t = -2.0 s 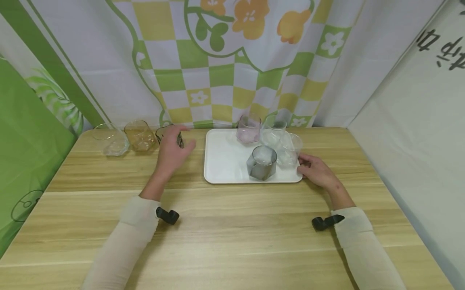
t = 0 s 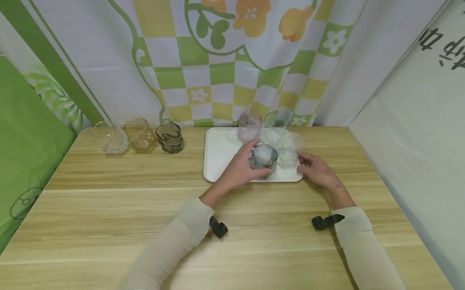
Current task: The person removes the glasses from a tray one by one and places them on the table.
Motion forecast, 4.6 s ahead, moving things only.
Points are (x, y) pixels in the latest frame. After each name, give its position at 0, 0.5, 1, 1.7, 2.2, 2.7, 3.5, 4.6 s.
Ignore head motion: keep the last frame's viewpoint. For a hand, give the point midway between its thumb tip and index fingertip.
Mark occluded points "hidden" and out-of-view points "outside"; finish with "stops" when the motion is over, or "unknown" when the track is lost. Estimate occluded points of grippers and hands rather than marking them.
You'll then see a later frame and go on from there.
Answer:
smoky gray glass: (264, 160) (264, 160) (264, 160) (252, 154) (232, 143) (213, 134) (199, 131) (193, 135)
left hand: (267, 155) (269, 155) (269, 156) (258, 149) (238, 138) (218, 128) (203, 126) (197, 129)

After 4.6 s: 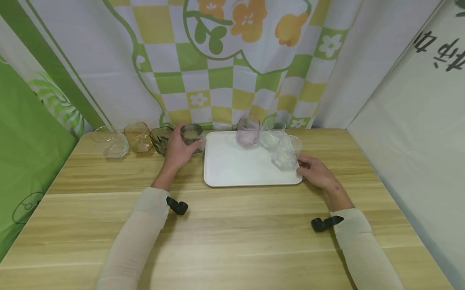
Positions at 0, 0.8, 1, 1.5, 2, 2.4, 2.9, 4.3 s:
left hand: (196, 132) (196, 131) (198, 129) (215, 131) (233, 132) (244, 134) (250, 129) (251, 129)

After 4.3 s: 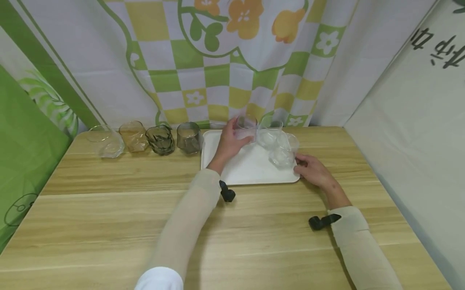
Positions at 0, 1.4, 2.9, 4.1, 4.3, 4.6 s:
pink glass: (246, 130) (244, 141) (202, 146) (128, 152) (119, 154) (112, 155)
left hand: (248, 128) (247, 138) (206, 145) (130, 149) (121, 152) (115, 153)

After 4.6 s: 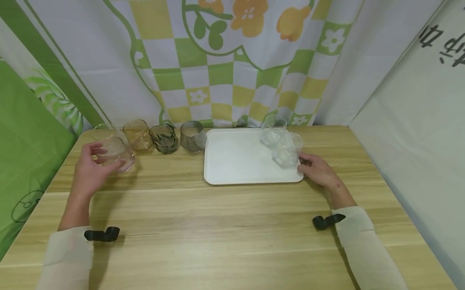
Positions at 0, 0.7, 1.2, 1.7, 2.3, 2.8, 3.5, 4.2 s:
left hand: (119, 152) (116, 157) (116, 158) (115, 156) (115, 142) (167, 146) (236, 163) (277, 165)

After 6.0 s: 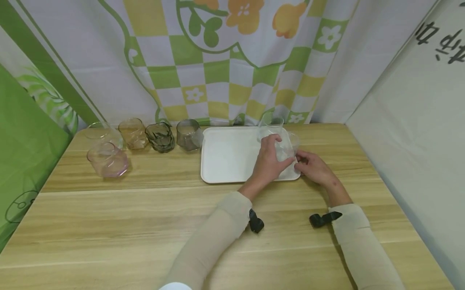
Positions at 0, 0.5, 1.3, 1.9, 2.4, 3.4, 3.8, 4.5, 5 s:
clear textured glass: (286, 148) (285, 148) (278, 149) (256, 150) (234, 152) (187, 150) (167, 153) (143, 157) (143, 157)
left hand: (289, 149) (287, 147) (281, 147) (260, 150) (239, 151) (193, 147) (172, 148) (149, 150) (147, 151)

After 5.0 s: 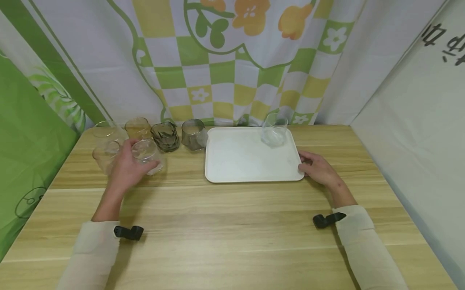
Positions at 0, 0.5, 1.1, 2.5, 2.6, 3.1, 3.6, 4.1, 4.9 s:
left hand: (153, 150) (150, 150) (150, 149) (220, 153) (226, 154) (247, 153) (261, 149) (267, 142) (271, 131)

